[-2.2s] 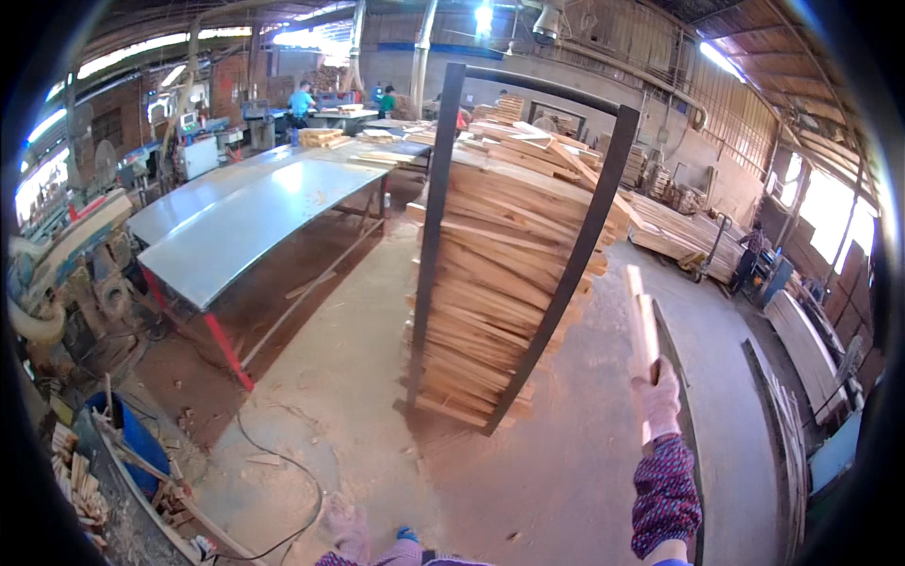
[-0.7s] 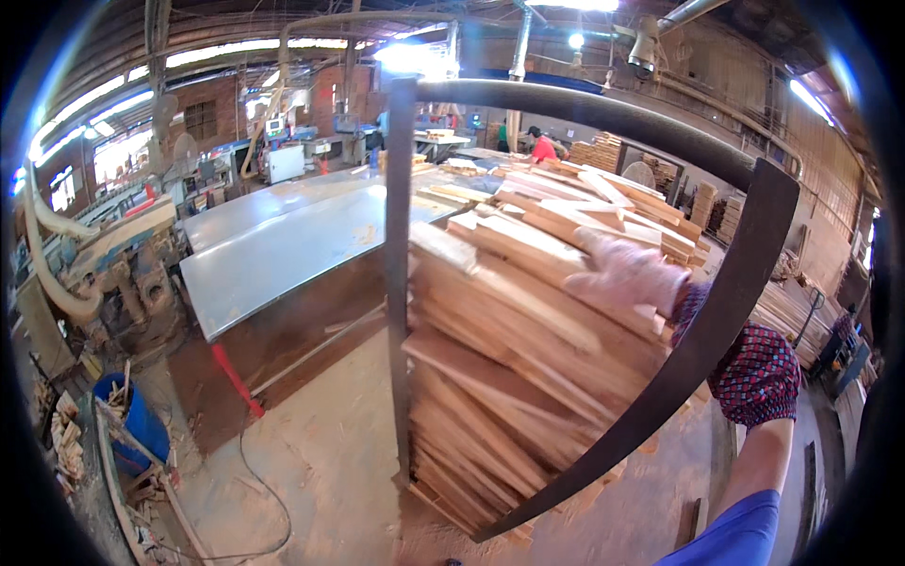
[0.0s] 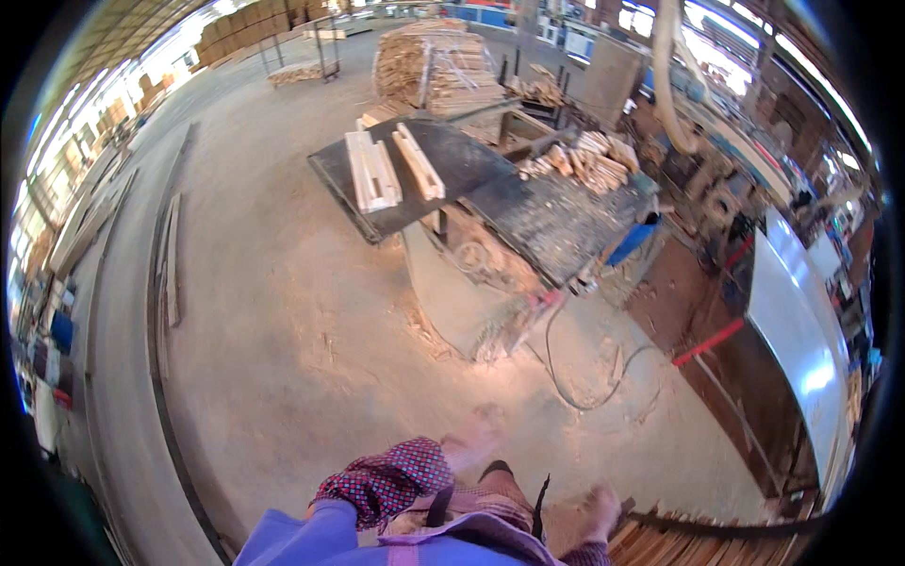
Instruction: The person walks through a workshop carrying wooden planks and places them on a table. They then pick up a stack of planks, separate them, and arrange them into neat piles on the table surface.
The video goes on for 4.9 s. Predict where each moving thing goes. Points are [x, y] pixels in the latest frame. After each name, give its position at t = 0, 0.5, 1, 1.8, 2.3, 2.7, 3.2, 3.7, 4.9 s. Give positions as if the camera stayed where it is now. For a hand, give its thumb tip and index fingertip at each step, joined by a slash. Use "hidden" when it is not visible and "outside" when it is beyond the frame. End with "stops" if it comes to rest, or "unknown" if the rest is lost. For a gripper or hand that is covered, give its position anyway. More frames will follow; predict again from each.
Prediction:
long wooden plank: [371, 163] [371, 163] [371, 163] [374, 163] [409, 160] [405, 155] [401, 155] [376, 128] [293, 71]
bundle of uneven wooden planks: [382, 170] [382, 170] [382, 170] [382, 170] [382, 170] [382, 170] [384, 168] [361, 138] [291, 79]
left hand: [496, 435]/[487, 409] [345, 292]/[327, 276] [333, 178]/[326, 167] [370, 119]/[366, 120] [400, 121]/[395, 118] [385, 130]/[381, 124] [372, 188]/[354, 180] [355, 153]/[340, 153] [288, 90]/[279, 96]
right hand: [600, 487]/[605, 482] [445, 190]/[463, 186] [409, 214]/[417, 217] [393, 220]/[397, 226] [441, 230]/[443, 241] [441, 213]/[461, 224] [411, 178]/[433, 171] [379, 152]/[400, 146] [306, 83]/[316, 77]

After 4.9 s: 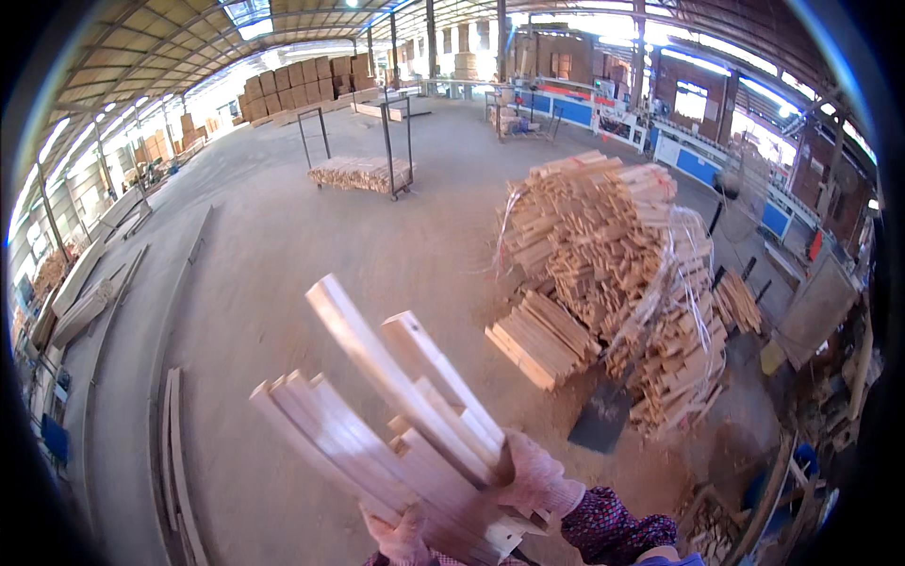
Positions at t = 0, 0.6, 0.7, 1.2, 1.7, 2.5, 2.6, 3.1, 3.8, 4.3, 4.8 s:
long wooden plank: [410, 396] [460, 214] [462, 202] [428, 152] [458, 130] [456, 111] [456, 110] [444, 105] [456, 98] [455, 98] [464, 94]
bundle of uneven wooden planks: [417, 453] [448, 239] [451, 224] [428, 165] [453, 137] [454, 115] [453, 114] [445, 108] [454, 100] [454, 98] [463, 96]
left hand: [418, 503]/[375, 478] [445, 263]/[428, 257] [447, 247]/[434, 241] [429, 178]/[416, 178] [449, 145]/[443, 144] [450, 119]/[446, 122] [451, 118]/[447, 120] [443, 110]/[438, 113] [451, 101]/[449, 103] [452, 98]/[449, 100] [460, 97]/[458, 99]
right hand: [488, 489]/[501, 433] [483, 269]/[506, 254] [481, 248]/[500, 237] [454, 176]/[463, 168] [468, 146]/[477, 143] [465, 120]/[473, 117] [465, 119]/[473, 117] [456, 113]/[460, 112] [462, 105]/[467, 103] [461, 102]/[465, 101] [468, 99]/[473, 98]

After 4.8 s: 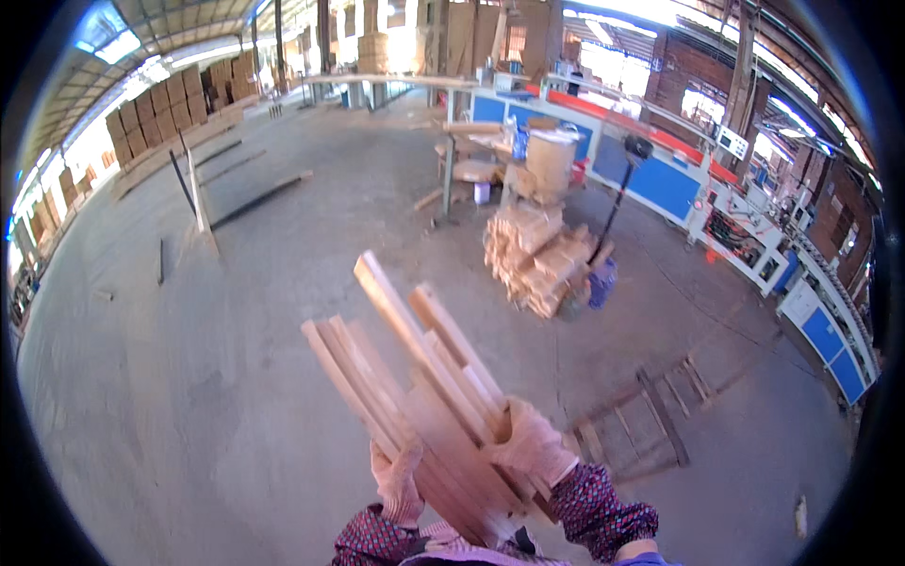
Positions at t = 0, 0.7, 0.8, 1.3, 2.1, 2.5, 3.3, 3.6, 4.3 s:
long wooden plank: [436, 368] [425, 205] [426, 193] [425, 162] [490, 158] [497, 164] [498, 167] [494, 167] [485, 156]
bundle of uneven wooden planks: [431, 408] [417, 217] [419, 204] [418, 168] [471, 159] [484, 161] [486, 168] [485, 161] [468, 147]
left hand: [416, 449]/[394, 425] [401, 221]/[394, 220] [405, 207]/[399, 206] [406, 166]/[403, 168] [472, 149]/[474, 154] [486, 148]/[489, 156] [483, 142]/[489, 140] [481, 153]/[486, 152] [462, 132]/[465, 139]
right hand: [486, 450]/[507, 403] [437, 234]/[455, 223] [439, 218]/[457, 211] [431, 173]/[445, 174] [474, 165]/[485, 172] [481, 164]/[490, 174] [482, 165]/[492, 172] [479, 163]/[490, 172] [466, 155]/[479, 163]

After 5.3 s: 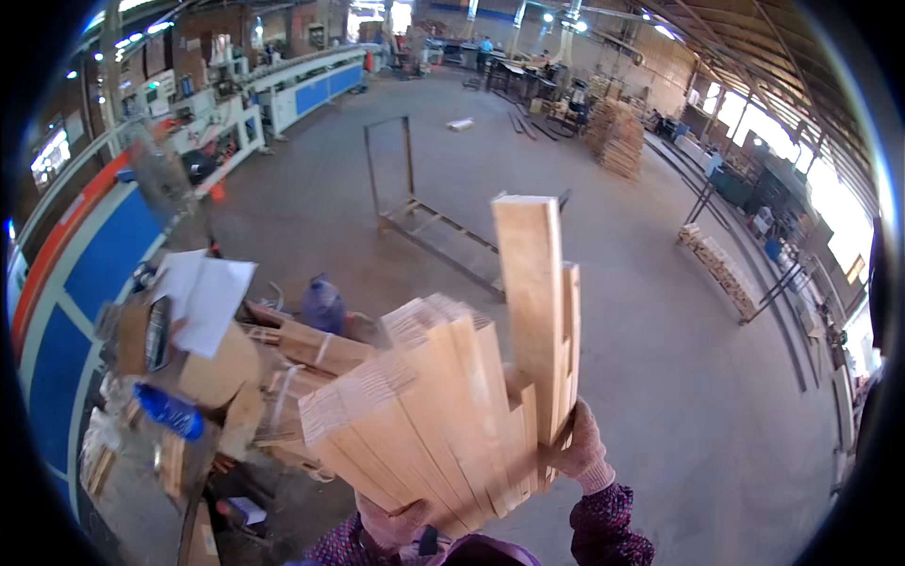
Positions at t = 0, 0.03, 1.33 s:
long wooden plank: [534, 325] [552, 318] [680, 199]
bundle of uneven wooden planks: [488, 396] [504, 383] [651, 201]
stack of even wooden planks: [385, 439] [399, 426] [614, 221]
left hand: [420, 499]/[397, 465] [433, 491]/[413, 453] [608, 205]/[598, 197]
right hand: [532, 441]/[557, 393] [544, 435]/[570, 388] [655, 241]/[672, 233]

